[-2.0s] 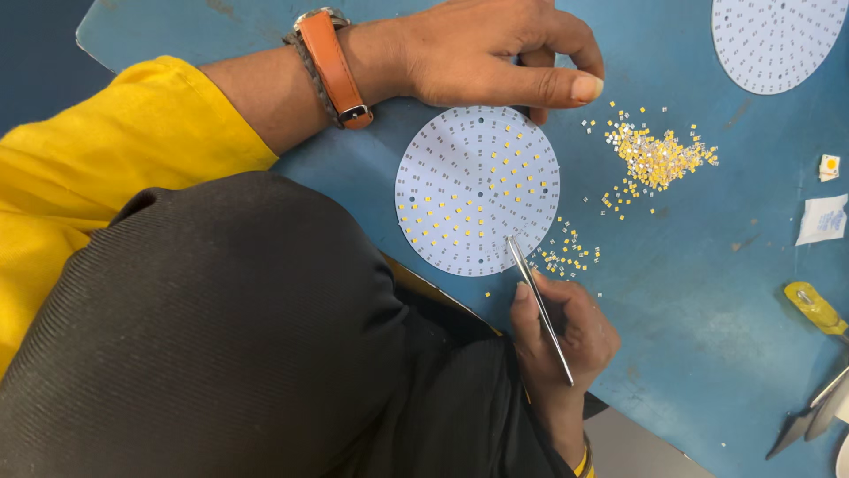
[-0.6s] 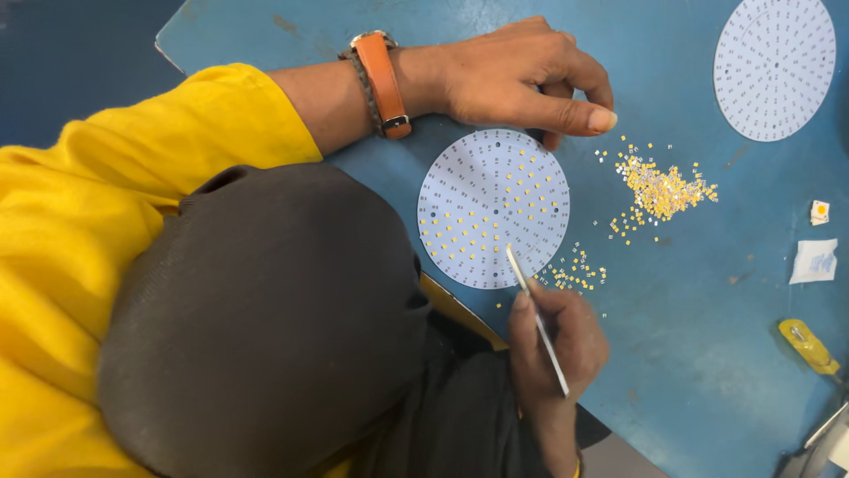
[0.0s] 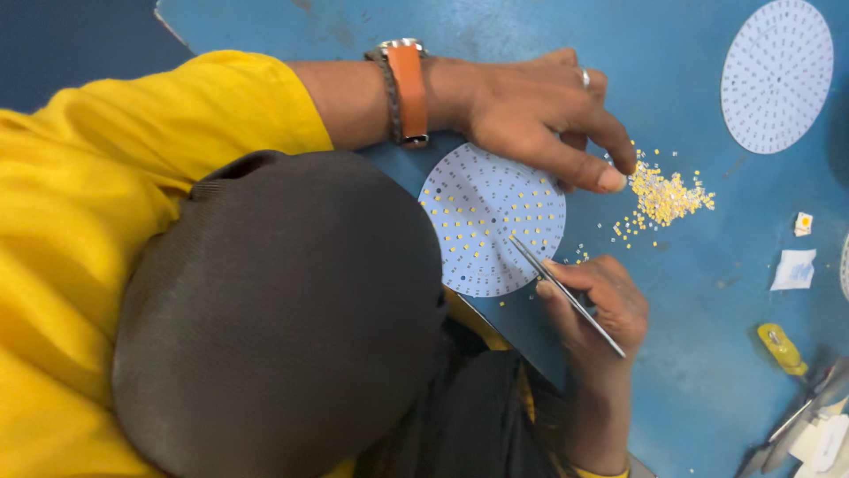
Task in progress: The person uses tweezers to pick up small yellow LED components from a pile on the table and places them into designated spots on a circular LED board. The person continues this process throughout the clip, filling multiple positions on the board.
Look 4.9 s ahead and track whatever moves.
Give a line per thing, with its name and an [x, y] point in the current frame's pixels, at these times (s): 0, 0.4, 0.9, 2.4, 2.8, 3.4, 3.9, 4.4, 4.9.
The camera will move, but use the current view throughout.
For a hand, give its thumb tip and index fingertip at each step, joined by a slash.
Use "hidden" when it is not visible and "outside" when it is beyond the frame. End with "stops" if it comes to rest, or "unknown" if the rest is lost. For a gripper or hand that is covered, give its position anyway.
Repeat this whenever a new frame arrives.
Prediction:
metal tweezers: [569, 297] [552, 289] [630, 332] [605, 319] [596, 336] [579, 334] [571, 322] [587, 322] [586, 316]
round white LED board with yellow chips: [492, 219] [495, 216] [479, 225] [510, 224] stops
tiny yellow LED chip: hidden hidden hidden hidden [575, 265] [535, 274] [521, 270] [519, 256] [519, 256]
left hand: [606, 193]/[615, 172] [622, 198]/[620, 179] [601, 171]/[593, 162] [496, 166]/[523, 120] [496, 157]/[524, 110] [487, 152]/[521, 107] [481, 169]/[515, 117] [474, 167]/[514, 109] [460, 157]/[497, 100]
right hand: [538, 283]/[552, 269] [527, 274]/[543, 261] [615, 307]/[622, 303] [590, 298]/[597, 288] [586, 308]/[589, 307] [556, 315]/[565, 306] [547, 310]/[557, 296] [566, 307]/[578, 296] [565, 299]/[577, 289]

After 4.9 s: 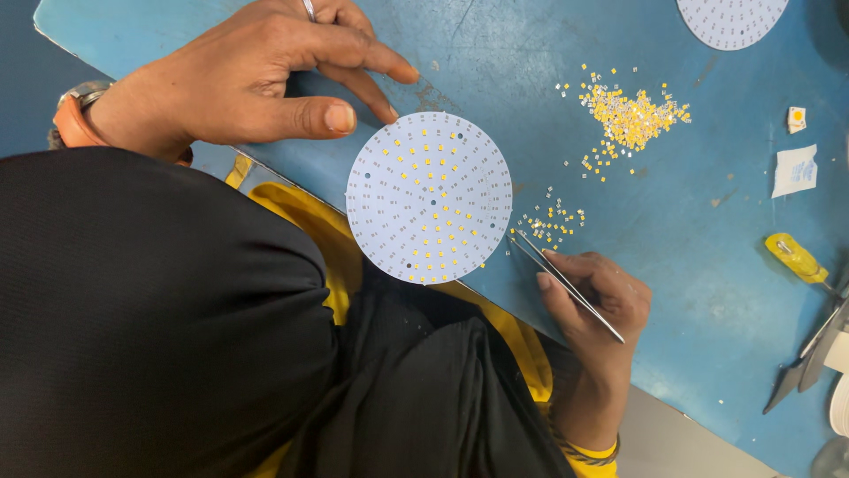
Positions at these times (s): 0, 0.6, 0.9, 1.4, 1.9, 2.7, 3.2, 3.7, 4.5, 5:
metal tweezers: [569, 287] [556, 279] [562, 282] [583, 275] [566, 288] [542, 279] [540, 278] [540, 277] [536, 281] [571, 287]
tiny yellow LED chip: [512, 231] [485, 235] [483, 235] [483, 235] [483, 235] hidden hidden hidden hidden hidden
tiny yellow LED chip: hidden hidden hidden [529, 221] [501, 239] [475, 233] [472, 231] [474, 231] [471, 234] hidden
left hand: [340, 137]/[397, 68] [354, 133]/[404, 68] [357, 137]/[411, 66] [353, 138]/[405, 73] [354, 144]/[407, 71] [360, 140]/[406, 74] [351, 141]/[402, 74] [346, 137]/[398, 72] [349, 144]/[400, 75] [344, 150]/[393, 80]
right hand: [545, 271]/[555, 258] [527, 272]/[535, 255] [531, 276]/[540, 261] [561, 257]/[569, 246] [535, 274]/[547, 265] [516, 270]/[526, 253] [512, 268]/[522, 256] [513, 267]/[523, 255] [509, 271]/[520, 259] [542, 268]/[555, 257]

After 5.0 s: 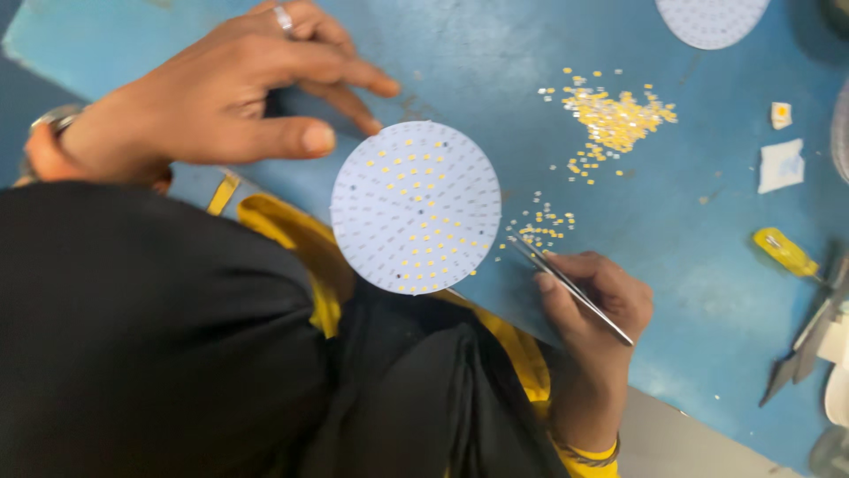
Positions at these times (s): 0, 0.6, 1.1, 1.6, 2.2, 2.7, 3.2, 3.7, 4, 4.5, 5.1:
metal tweezers: [572, 291] [587, 284] [580, 289] [571, 283] [535, 309] [531, 309] [546, 311] [543, 314] [545, 316] [533, 313] [516, 338]
tiny yellow LED chip: hidden hidden hidden [526, 229] [465, 262] [459, 259] hidden hidden hidden hidden hidden
tiny yellow LED chip: hidden hidden hidden hidden hidden [496, 252] [496, 252] [496, 252] [493, 262] [470, 267] [466, 263]
left hand: [332, 157]/[383, 82] [345, 160]/[393, 91] [340, 157]/[388, 92] [335, 156]/[387, 89] [336, 159]/[385, 93] [338, 160]/[385, 93] [337, 169]/[378, 104] [331, 176]/[369, 109] [328, 174]/[363, 109] [333, 169]/[368, 105] [329, 168]/[370, 97]
right hand: [542, 271]/[554, 260] [567, 261]/[578, 252] [559, 261]/[568, 250] [548, 265]/[560, 252] [507, 298]/[519, 285] [505, 301]/[517, 287] [522, 296]/[538, 288] [516, 300]/[531, 292] [517, 300]/[532, 293] [503, 301]/[516, 290] [490, 322]/[509, 314]

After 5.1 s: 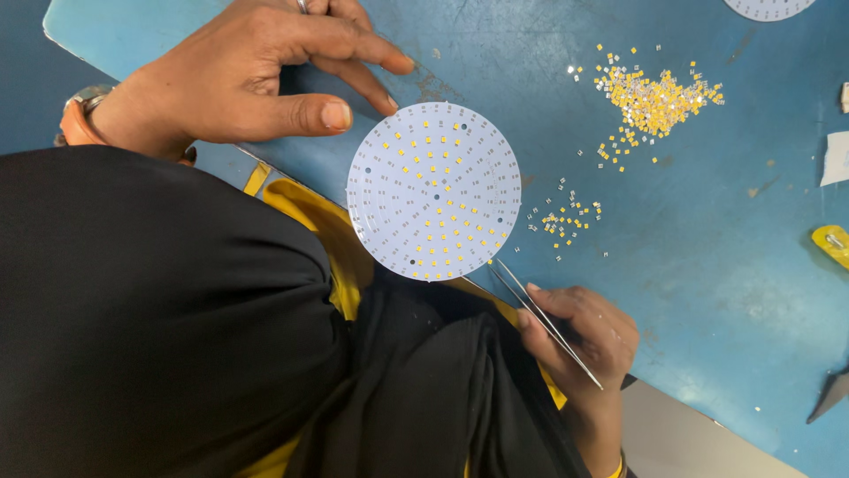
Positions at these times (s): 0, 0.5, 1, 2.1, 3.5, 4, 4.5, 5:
metal tweezers: [547, 325] [545, 327] [556, 317] [603, 307] [576, 335] [595, 311] [567, 325] [520, 323]
tiny yellow LED chip: hidden hidden hidden hidden hidden [557, 241] [527, 251] [469, 255]
right hand: [519, 306]/[541, 300] [513, 315]/[537, 303] [527, 300]/[545, 294] [577, 287]/[595, 275] [547, 303]/[564, 301] [579, 286]/[593, 284] [545, 292]/[559, 291] [493, 296]/[507, 288]

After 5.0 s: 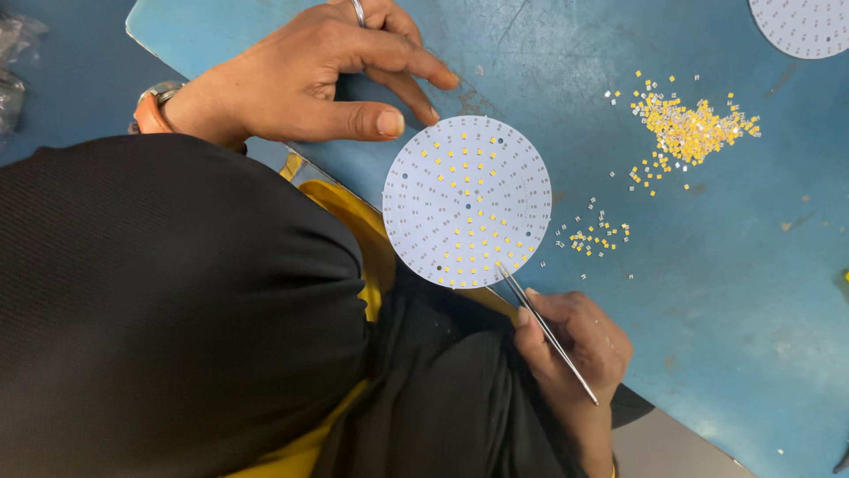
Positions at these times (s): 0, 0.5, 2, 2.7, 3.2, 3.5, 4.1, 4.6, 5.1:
metal tweezers: [548, 335] [626, 329] [580, 315] [536, 343] [620, 329] [608, 317] [604, 319] [529, 351] [513, 343]
tiny yellow LED chip: hidden hidden [544, 250] [500, 271] hidden hidden hidden hidden hidden
tiny yellow LED chip: hidden hidden hidden hidden hidden [585, 243] [573, 248] [498, 275] [486, 271]
left hand: [400, 143]/[447, 82] [398, 146]/[438, 89] [397, 147]/[435, 91] [401, 146]/[441, 84] [393, 147]/[434, 82] [408, 147]/[446, 81] [416, 148]/[449, 87] [395, 145]/[439, 79] [385, 145]/[426, 77]
right hand: [522, 306]/[536, 299] [611, 296]/[619, 293] [566, 293]/[583, 284] [518, 311]/[535, 318] [616, 297]/[628, 291] [600, 292]/[617, 284] [592, 296]/[608, 287] [515, 320]/[532, 324] [498, 313]/[518, 318]

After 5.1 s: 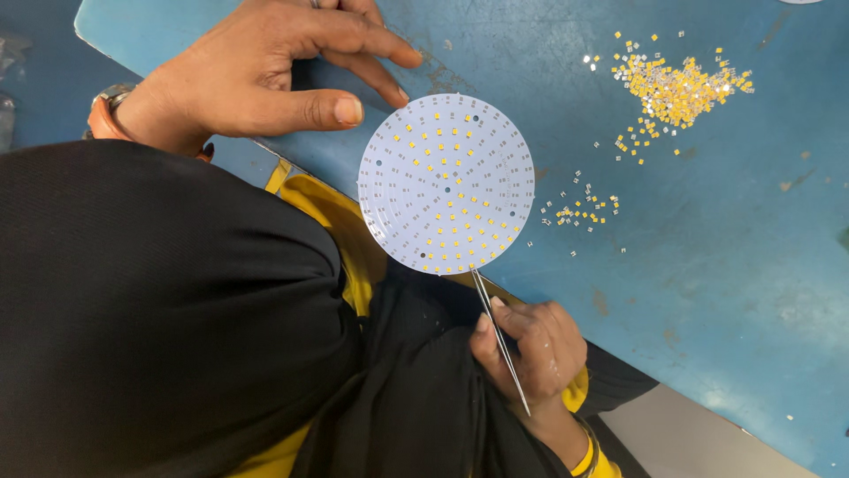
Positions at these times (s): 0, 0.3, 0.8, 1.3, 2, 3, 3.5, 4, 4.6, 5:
metal tweezers: [501, 343] [604, 327] [581, 109] [502, 88] [375, 54] [375, 54] [375, 54] [375, 54] outside [738, 326]
yellow-handled screwdriver: outside outside outside outside hidden [480, 287] outside outside stops
left hand: [356, 131]/[402, 62] [462, 110]/[488, 43] [608, 6]/[611, 48] unknown
right hand: [484, 310]/[503, 315] [582, 293]/[626, 305] [745, 215]/[766, 156] outside [604, 212]/[605, 179] [719, 256]/[795, 137] outside [731, 207]/[725, 190] outside [805, 306]/[784, 293]

